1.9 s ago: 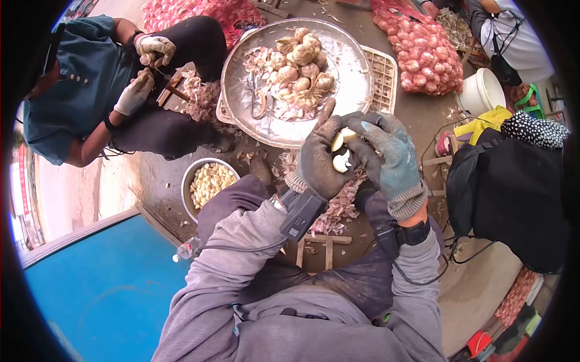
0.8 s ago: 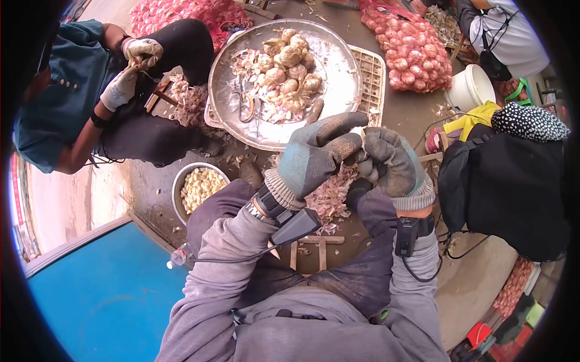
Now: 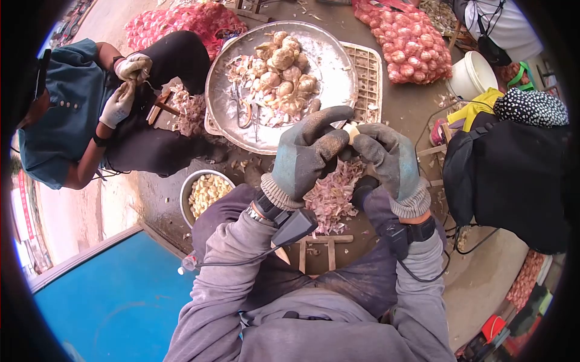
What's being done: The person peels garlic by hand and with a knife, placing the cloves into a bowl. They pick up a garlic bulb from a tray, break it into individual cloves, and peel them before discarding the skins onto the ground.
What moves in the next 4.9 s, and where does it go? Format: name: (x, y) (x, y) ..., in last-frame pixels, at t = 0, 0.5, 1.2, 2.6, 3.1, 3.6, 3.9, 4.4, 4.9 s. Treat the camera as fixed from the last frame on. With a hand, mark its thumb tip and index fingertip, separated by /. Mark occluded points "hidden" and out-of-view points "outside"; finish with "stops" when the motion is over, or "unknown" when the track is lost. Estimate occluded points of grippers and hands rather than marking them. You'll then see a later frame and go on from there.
pinkish garlic clove: hidden hidden hidden hidden (252, 283) (321, 304) (354, 299) (341, 293) (320, 267)
left hand: (344, 135)/(351, 123) (342, 131)/(345, 116) (355, 147)/(358, 126) (170, 222)/(171, 212) (254, 280)/(261, 257) (326, 302)/(341, 287) (347, 305)/(358, 296) (338, 300)/(345, 288) (321, 274)/(326, 263)
right hand: (358, 140)/(348, 141) (355, 140)/(356, 129) (394, 124)/(386, 126) (315, 193)/(313, 192) (306, 312)/(301, 289) (338, 304)/(341, 295) (360, 299)/(357, 287) (350, 297)/(347, 280) (326, 272)/(325, 255)

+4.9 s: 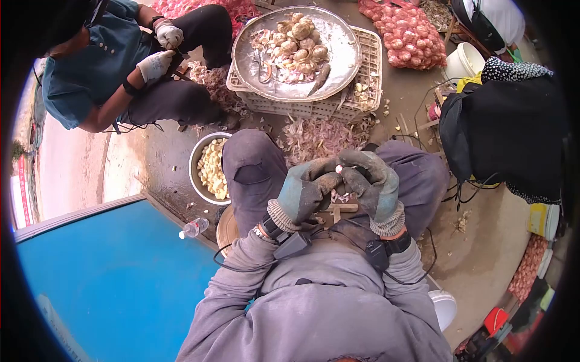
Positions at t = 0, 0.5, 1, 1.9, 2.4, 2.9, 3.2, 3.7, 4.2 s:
pinkish garlic clove: (339, 170) (328, 159) hidden hidden (346, 190) (345, 184) (339, 179) (340, 184) (331, 177)
left hand: (340, 176)/(344, 170) (326, 165)/(331, 157) (303, 149)/(319, 145) (333, 169)/(349, 183) (344, 197)/(352, 198) (344, 191)/(351, 182) (341, 191)/(344, 176) (340, 190)/(344, 186) (325, 178)/(340, 183)
right hand: (345, 174)/(343, 157) (332, 160)/(330, 145) (325, 78)/(321, 66) (348, 193)/(347, 179) (365, 180)/(353, 166) (354, 184)/(353, 171) (348, 181)/(347, 169) (350, 187)/(350, 179) (357, 194)/(364, 192)

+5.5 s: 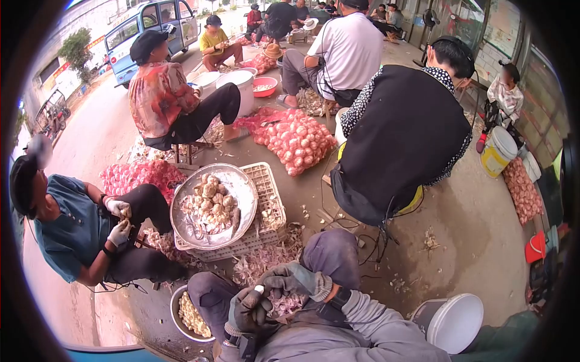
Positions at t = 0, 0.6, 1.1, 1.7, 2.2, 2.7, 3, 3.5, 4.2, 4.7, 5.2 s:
pinkish garlic clove: (259, 290) (185, 278) hidden hidden hidden hidden hidden hidden hidden hidden hidden
white garlic clove: hidden hidden hidden hidden hidden hidden hidden hidden (206, 297) (245, 298) (265, 292)
left hand: (256, 291)/(265, 293) (180, 283)/(191, 280) (195, 287)/(202, 290) (183, 229)/(190, 232) (195, 227)/(192, 222) (196, 225)/(194, 224) (192, 227)/(191, 224) (184, 291)/(185, 291) (177, 282)/(188, 267) (217, 289)/(234, 269) (267, 296)/(265, 282)
right hand: (268, 281)/(260, 282) (265, 252)/(262, 255) (263, 265)/(261, 267) (264, 272)/(262, 269) (261, 271)/(262, 269) (267, 283)/(266, 280) (265, 283)/(265, 280) (268, 284)/(266, 280) (228, 308)/(219, 296) (249, 300)/(245, 292) (268, 289)/(264, 285)

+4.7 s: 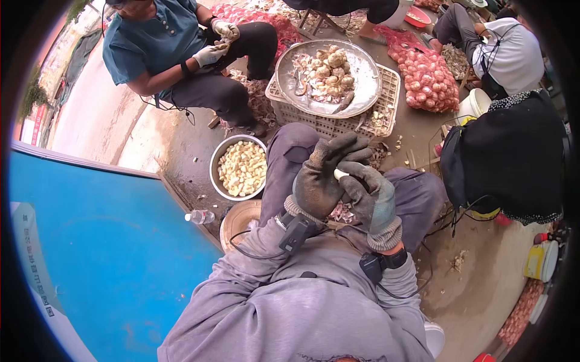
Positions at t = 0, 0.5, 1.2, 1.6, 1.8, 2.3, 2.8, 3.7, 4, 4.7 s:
white garlic clove: (341, 175) (362, 182) (357, 187) (364, 193) (365, 192) (366, 192) (361, 183) (368, 186) (378, 171) (411, 130)
left hand: (320, 145)/(351, 137) (361, 188)/(365, 172) (357, 195)/(360, 179) (360, 195)/(366, 182) (360, 195)/(366, 182) (366, 194)/(370, 183) (362, 185)/(362, 169) (366, 191)/(371, 177) (375, 177)/(381, 165) (405, 137)/(414, 121)
right hand: (343, 179)/(342, 168) (371, 182)/(366, 175) (370, 188)/(363, 185) (375, 187)/(366, 189) (377, 187)/(368, 188) (372, 187)/(370, 187) (389, 179)/(383, 179) (376, 188)/(375, 185) (387, 176)/(384, 171) (423, 131)/(413, 133)

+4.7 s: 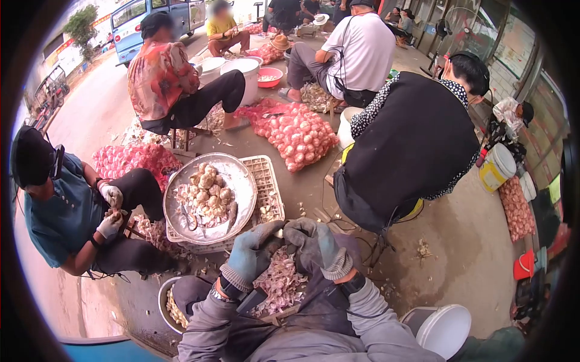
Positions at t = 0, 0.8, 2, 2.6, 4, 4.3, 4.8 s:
white garlic clove: (280, 233) (206, 194) (189, 191) (179, 194) (194, 193) (205, 197) (208, 196)
left hand: (278, 244)/(279, 224) (207, 198)/(209, 189) (188, 194)/(190, 187) (178, 198)/(180, 189) (194, 198)/(196, 188) (203, 201)/(207, 191) (207, 201)/(211, 190)
right hand: (289, 230)/(284, 233) (239, 186)/(236, 189) (249, 198)/(253, 202) (252, 203)/(253, 203) (278, 210)/(280, 210) (264, 206)/(266, 205) (268, 214)/(269, 212)

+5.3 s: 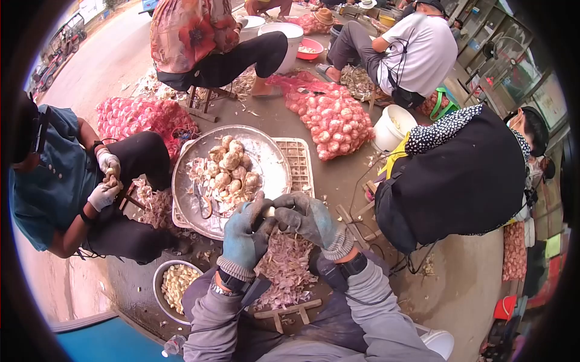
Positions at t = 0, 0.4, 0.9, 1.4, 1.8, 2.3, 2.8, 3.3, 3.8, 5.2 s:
white garlic clove: (269, 212) (291, 213) (294, 215) (297, 217) (306, 223) (317, 231) (324, 263) (322, 290) (319, 300) (323, 300)
left hand: (273, 221)/(269, 204) (291, 220)/(290, 206) (299, 223)/(301, 218) (292, 222)/(292, 214) (296, 232)/(296, 226) (307, 224)/(308, 223) (321, 268)/(317, 257) (319, 293)/(317, 284) (315, 302)/(314, 294) (319, 302)/(318, 292)
right hand: (281, 210)/(275, 208) (298, 210)/(294, 206) (298, 211)/(299, 217) (305, 213)/(299, 217) (300, 221)/(299, 227) (325, 231)/(320, 234) (334, 261)/(326, 262) (329, 289)/(322, 291) (331, 294)/(320, 300) (330, 280)/(317, 285)

